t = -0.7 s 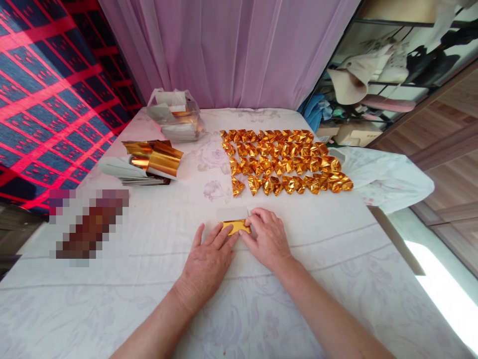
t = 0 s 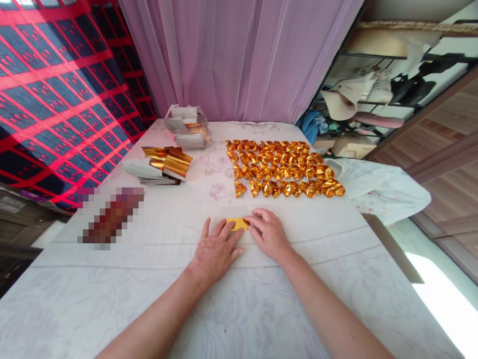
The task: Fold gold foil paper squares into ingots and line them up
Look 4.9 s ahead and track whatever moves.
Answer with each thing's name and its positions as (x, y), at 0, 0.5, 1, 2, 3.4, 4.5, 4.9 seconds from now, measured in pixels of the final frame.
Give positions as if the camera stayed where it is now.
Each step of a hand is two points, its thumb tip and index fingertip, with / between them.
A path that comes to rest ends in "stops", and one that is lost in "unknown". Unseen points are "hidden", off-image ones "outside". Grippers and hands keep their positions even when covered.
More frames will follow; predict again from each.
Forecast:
left hand: (242, 247)/(242, 231) (228, 246)/(231, 232) (225, 245)/(223, 233) (225, 243)/(224, 232) (217, 236)/(228, 227) (222, 240)/(231, 229) (222, 240)/(231, 229)
right hand: (251, 226)/(243, 219) (250, 226)/(242, 218) (250, 225)/(242, 217) (246, 235)/(243, 220) (234, 231)/(232, 228) (238, 226)/(238, 229) (240, 224)/(240, 232)

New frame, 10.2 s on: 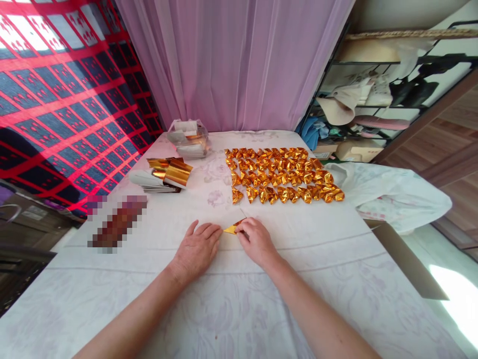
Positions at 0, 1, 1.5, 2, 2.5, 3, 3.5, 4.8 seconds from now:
left hand: (217, 239)/(223, 233) (231, 245)/(231, 232) (232, 237)/(226, 231) (227, 233)/(223, 231) (224, 233)/(223, 229) (225, 243)/(226, 240) (224, 241)/(226, 241) (225, 238)/(223, 242)
right hand: (240, 232)/(235, 234) (259, 234)/(244, 229) (246, 238)/(240, 231) (242, 237)/(237, 230) (238, 235)/(234, 234) (232, 246)/(232, 245) (234, 241)/(235, 245) (238, 239)/(239, 243)

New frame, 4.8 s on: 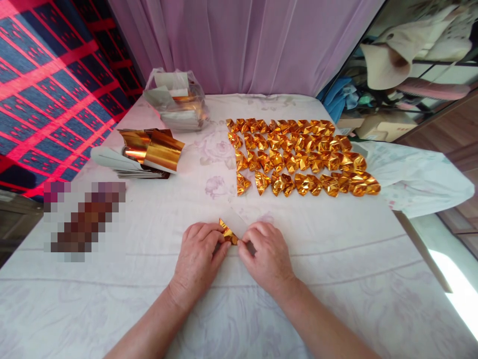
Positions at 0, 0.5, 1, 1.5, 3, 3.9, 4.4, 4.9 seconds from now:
left hand: (227, 240)/(224, 244) (225, 238)/(224, 244) (224, 238)/(224, 244) (226, 239)/(224, 245) (226, 239)/(223, 243) (219, 239)/(222, 239) stops
right hand: (243, 239)/(244, 245) (243, 239)/(244, 245) (242, 240)/(241, 243) (240, 240)/(241, 243) (243, 242)/(237, 242) (234, 239)/(238, 241) (240, 240)/(236, 238) (237, 244)/(227, 240)

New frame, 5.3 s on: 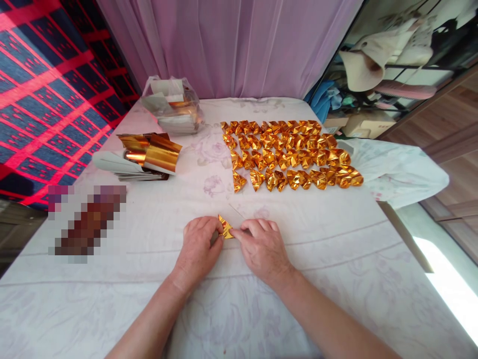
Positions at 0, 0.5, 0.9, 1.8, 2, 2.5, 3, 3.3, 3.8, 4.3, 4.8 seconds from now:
left hand: (217, 237)/(221, 235) (217, 236)/(222, 234) (216, 236)/(221, 234) (221, 235)/(222, 233) (220, 235)/(222, 234) (220, 236)/(222, 234) (216, 235)/(221, 234) (215, 229)/(226, 224) (218, 235)/(227, 223) (224, 234)/(227, 228) (226, 232)/(226, 229)

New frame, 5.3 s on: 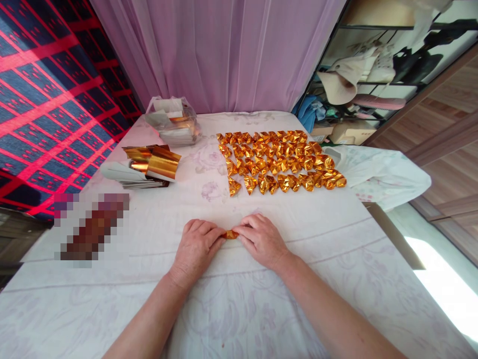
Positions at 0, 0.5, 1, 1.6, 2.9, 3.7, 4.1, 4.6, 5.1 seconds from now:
left hand: (223, 236)/(225, 234) (222, 235)/(225, 237) (220, 234)/(223, 238) (221, 233)/(219, 238) (221, 233)/(215, 240) stops
right hand: (239, 233)/(231, 232) (239, 232)/(237, 234) (240, 230)/(240, 236) (239, 230)/(241, 234) (238, 228)/(243, 233) (242, 229)/(240, 231) stops

